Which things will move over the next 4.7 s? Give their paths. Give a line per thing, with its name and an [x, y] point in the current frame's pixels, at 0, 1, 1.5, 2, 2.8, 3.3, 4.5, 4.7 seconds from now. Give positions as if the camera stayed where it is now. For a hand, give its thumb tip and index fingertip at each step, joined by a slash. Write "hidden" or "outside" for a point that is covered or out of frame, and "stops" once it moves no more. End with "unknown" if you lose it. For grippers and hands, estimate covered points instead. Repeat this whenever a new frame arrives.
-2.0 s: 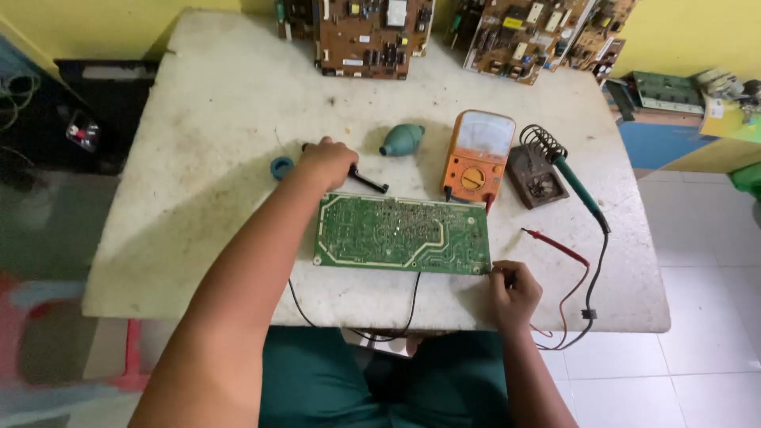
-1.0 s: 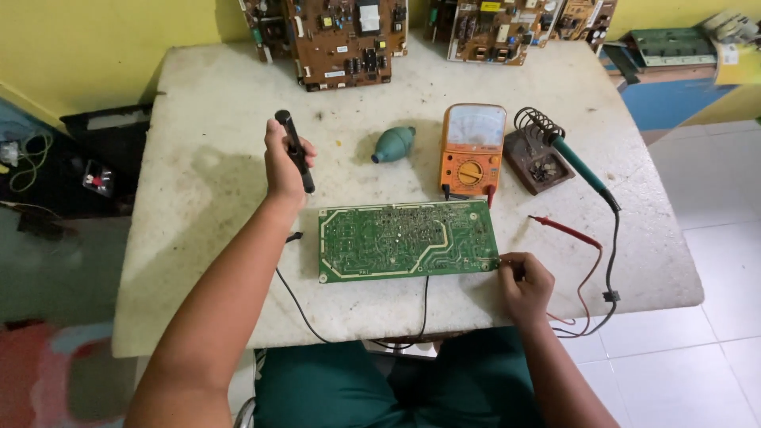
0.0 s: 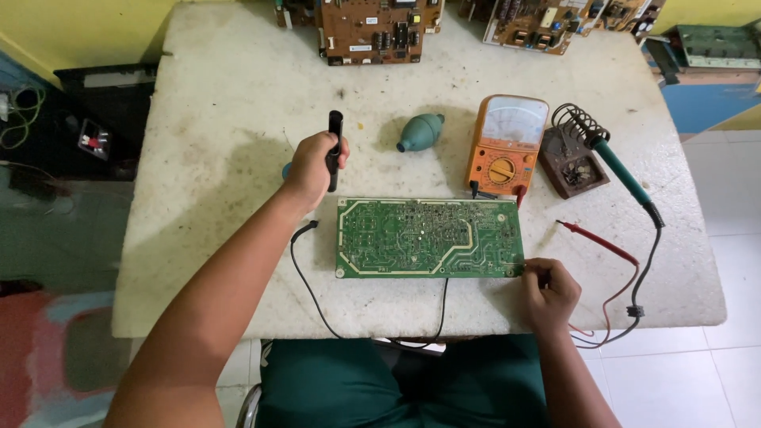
black and silver desoldering pump: [334, 151] [306, 150] [332, 242] [366, 274] stops
teal-handled soldering iron: [610, 159] [616, 160] [686, 236] [514, 245] [520, 232] [514, 237] stops
left hand: [336, 136]/[347, 156] [325, 155]/[320, 151] [334, 246]/[329, 235] [375, 288]/[358, 266] [376, 279]/[358, 265] stops
right hand: [533, 271]/[526, 264] [648, 178]/[637, 171] [708, 272]/[711, 274] [519, 259]/[531, 252] [520, 236]/[530, 231] [514, 237]/[525, 234] stops

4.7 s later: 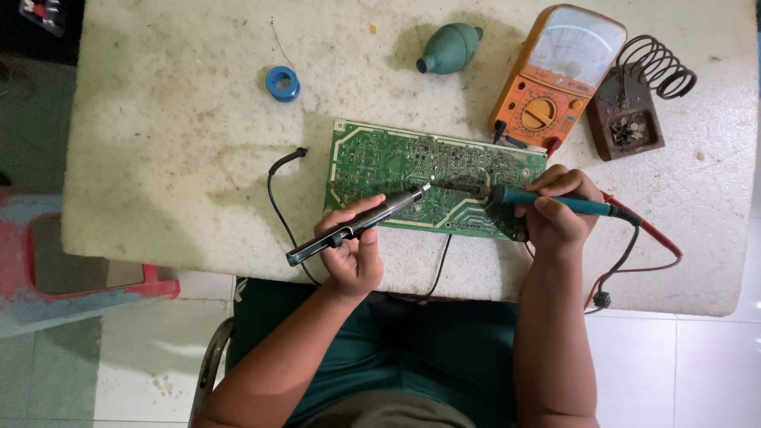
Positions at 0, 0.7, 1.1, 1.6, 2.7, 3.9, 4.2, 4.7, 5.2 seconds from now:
black and silver desoldering pump: [358, 224] [352, 235] [338, 294] [374, 307] [315, 267] [368, 223] [370, 221] stops
teal-handled soldering iron: [531, 199] [531, 198] [542, 198] [541, 196] [557, 225] [551, 227] stops
left hand: [370, 233]/[355, 217] [361, 241]/[352, 225] [342, 331]/[365, 288] [361, 366]/[384, 312] [345, 259]/[332, 245] [377, 236]/[361, 214] [378, 233]/[363, 211] [382, 231]/[365, 210] [387, 230]/[370, 210]
right hand: [535, 203]/[547, 200] [536, 202]/[547, 200] [559, 201]/[561, 199] [554, 200]/[562, 196] [576, 233]/[571, 219] [542, 229]/[558, 230] [543, 227]/[558, 226] [539, 226]/[554, 226] [537, 225]/[552, 226]

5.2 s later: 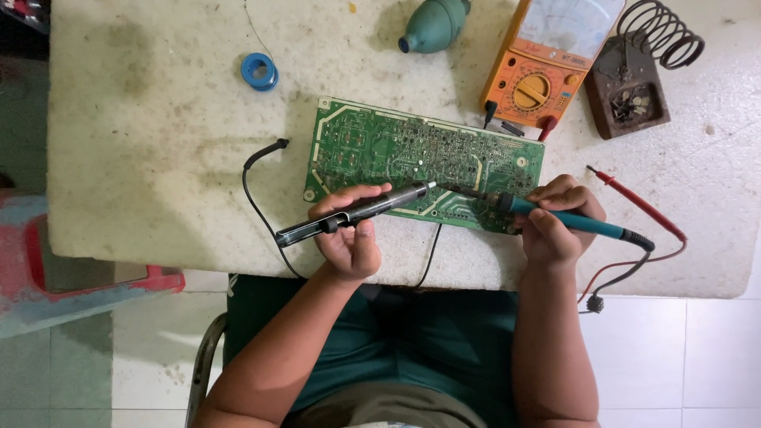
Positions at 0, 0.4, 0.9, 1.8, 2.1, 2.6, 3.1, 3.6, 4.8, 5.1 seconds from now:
black and silver desoldering pump: [356, 213] [357, 213] [356, 214] [357, 213] [350, 216] [309, 283] [362, 298] [326, 257] [343, 223] [343, 224]
left hand: [368, 224]/[351, 202] [368, 223]/[353, 204] [368, 223]/[353, 204] [369, 222]/[353, 203] [362, 223]/[350, 205] [335, 301]/[325, 282] [353, 347]/[376, 303] [358, 261]/[357, 262] [338, 235]/[346, 208] [343, 230]/[344, 208]
right hand: [530, 212]/[546, 212] [530, 211]/[546, 211] [534, 211]/[549, 211] [532, 211]/[547, 211] [531, 210]/[545, 210] [551, 207]/[559, 205] [551, 207]/[564, 205] [552, 206]/[563, 205] [541, 215]/[553, 212] [542, 215]/[553, 212]

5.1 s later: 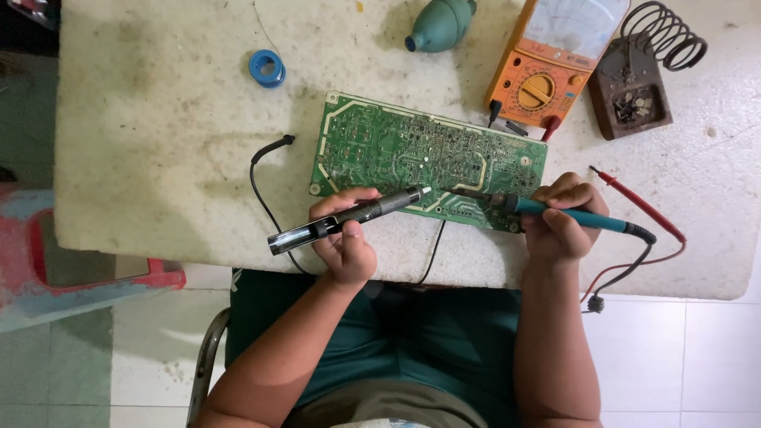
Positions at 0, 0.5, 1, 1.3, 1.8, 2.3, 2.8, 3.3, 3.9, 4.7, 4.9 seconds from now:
black and silver desoldering pump: [350, 219] [357, 220] [366, 228] [366, 228] [349, 278] [366, 289] [350, 263] [305, 226] [372, 203] stops
teal-handled soldering iron: [545, 210] [544, 211] [544, 208] [545, 209] [551, 207] [550, 206] [550, 205] [554, 205] [544, 193] [536, 198] [535, 198]
left hand: [350, 224]/[350, 203] [363, 228]/[358, 207] [379, 237]/[372, 217] [373, 235]/[367, 219] [360, 290]/[372, 281] [337, 340]/[376, 297] [347, 265]/[369, 279] [329, 225]/[329, 211] [394, 218]/[371, 197] [384, 226]/[365, 199] [380, 223]/[363, 198]
right hand: [545, 213]/[556, 210] [544, 211]/[556, 210] [544, 211]/[555, 209] [544, 211]/[554, 208] [561, 210]/[564, 205] [558, 212]/[565, 206] [558, 212]/[566, 206] [562, 210]/[569, 203] [556, 201]/[567, 197] [537, 201]/[553, 203] [536, 200]/[551, 202]

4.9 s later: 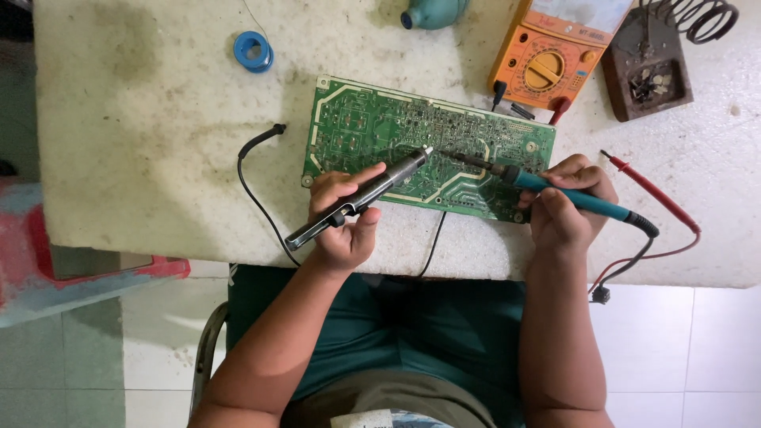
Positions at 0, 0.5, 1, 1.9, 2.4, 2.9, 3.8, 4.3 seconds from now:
black and silver desoldering pump: [360, 197] [365, 196] [358, 200] [343, 291] [337, 270] [326, 248] [402, 209] [400, 205]
teal-handled soldering iron: [541, 187] [542, 186] [540, 185] [557, 185] [556, 182] [558, 183] [582, 217] [583, 202]
left hand: [375, 219]/[357, 193] [379, 221]/[361, 193] [371, 218]/[361, 193] [317, 359]/[363, 294] [326, 282]/[356, 285] [356, 255]/[348, 234] [422, 213]/[410, 194] [421, 207]/[411, 191]
right hand: [542, 189]/[559, 191] [543, 189]/[559, 190] [540, 187]/[558, 190] [567, 192]/[576, 187] [566, 191]/[574, 186] [571, 192]/[577, 185] [611, 242]/[607, 225] [609, 219]/[606, 207]

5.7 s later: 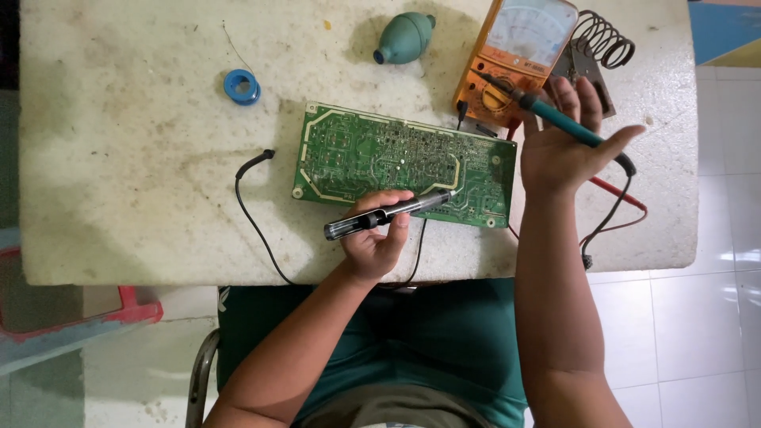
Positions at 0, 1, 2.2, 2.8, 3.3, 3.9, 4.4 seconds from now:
black and silver desoldering pump: [390, 213] [388, 211] [394, 212] [392, 211] [274, 280] [337, 281] [279, 256]
teal-handled soldering iron: [554, 118] [540, 224] [541, 224] [541, 224] [546, 222] stops
left hand: [404, 217]/[398, 200] [403, 211]/[393, 199] [410, 214]/[402, 201] [406, 212]/[400, 201] [286, 280]/[284, 275] [344, 292]/[356, 291] [314, 251]/[302, 257]
right hand: [640, 131]/[578, 85] [546, 228]/[560, 228] [541, 225]/[553, 226] [541, 225]/[555, 228] [555, 226]/[565, 225] stops

